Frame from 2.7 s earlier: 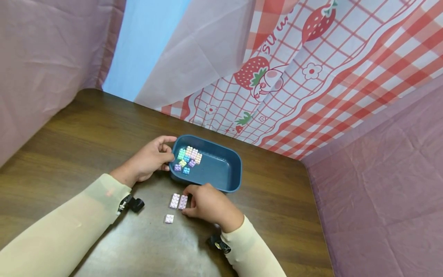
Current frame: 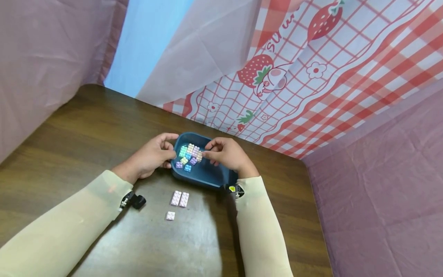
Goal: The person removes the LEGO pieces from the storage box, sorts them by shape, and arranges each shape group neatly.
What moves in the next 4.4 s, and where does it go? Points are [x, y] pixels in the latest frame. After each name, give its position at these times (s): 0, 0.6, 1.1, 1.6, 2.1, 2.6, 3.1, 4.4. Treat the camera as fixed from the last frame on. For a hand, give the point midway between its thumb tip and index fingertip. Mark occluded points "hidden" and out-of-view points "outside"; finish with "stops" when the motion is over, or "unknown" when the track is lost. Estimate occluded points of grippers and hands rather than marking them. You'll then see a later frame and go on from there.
cream rectangular LEGO brick: [199, 156] [199, 156] [199, 156] [200, 155] [199, 155] [200, 156] [202, 157] [209, 163]
right hand: [209, 152] [209, 148] [207, 150] [204, 154] [203, 156] [204, 158] [207, 158] [213, 165]

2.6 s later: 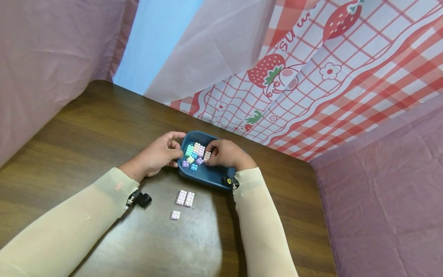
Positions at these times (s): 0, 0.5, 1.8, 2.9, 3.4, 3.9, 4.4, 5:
cream rectangular LEGO brick: [207, 155] [209, 157] [216, 164] [209, 195] [204, 202] [201, 200] stops
right hand: [211, 158] [213, 158] [220, 166] [213, 197] [208, 202] [204, 201] [202, 201] [200, 201]

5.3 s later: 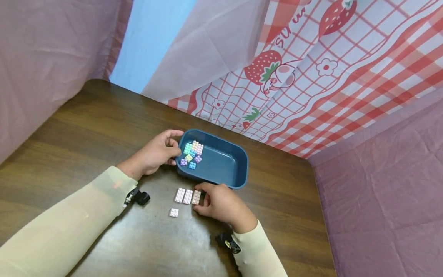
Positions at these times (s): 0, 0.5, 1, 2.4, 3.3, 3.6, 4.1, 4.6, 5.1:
right hand: [199, 198] [201, 201] [205, 195] [210, 149] [208, 143] [207, 144] [203, 148] stops

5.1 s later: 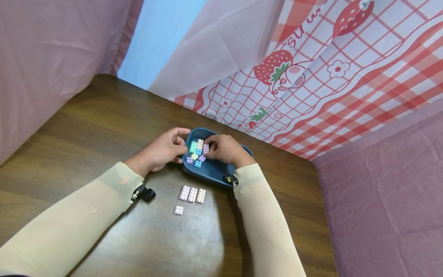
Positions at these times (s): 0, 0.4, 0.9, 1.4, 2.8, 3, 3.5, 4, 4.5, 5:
lilac rectangular LEGO brick: [206, 149] [206, 150] [207, 148] [212, 146] [218, 177] [216, 183] [214, 196] [212, 199] stops
right hand: [208, 149] [210, 150] [212, 150] [216, 148] [221, 179] [219, 185] [218, 198] [214, 200] stops

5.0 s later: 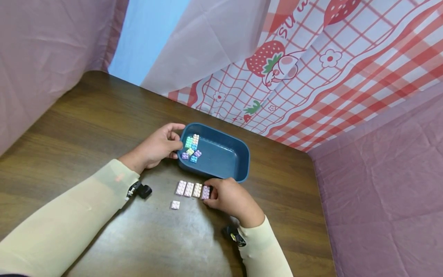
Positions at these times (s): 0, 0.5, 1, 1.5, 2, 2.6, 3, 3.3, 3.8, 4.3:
right hand: [208, 193] [209, 193] [211, 188] [218, 170] [215, 154] [211, 147] [209, 147] [209, 145] [207, 148] [204, 154]

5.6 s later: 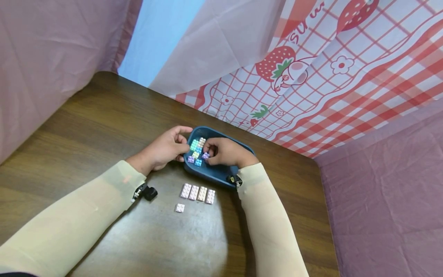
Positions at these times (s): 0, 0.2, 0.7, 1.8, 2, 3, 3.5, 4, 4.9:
small purple square LEGO brick: [206, 156] [207, 155] [207, 151] [196, 186] [196, 192] [190, 209] stops
right hand: [210, 157] [212, 155] [212, 153] [201, 187] [201, 194] [195, 209] [193, 209] [193, 209] [198, 205]

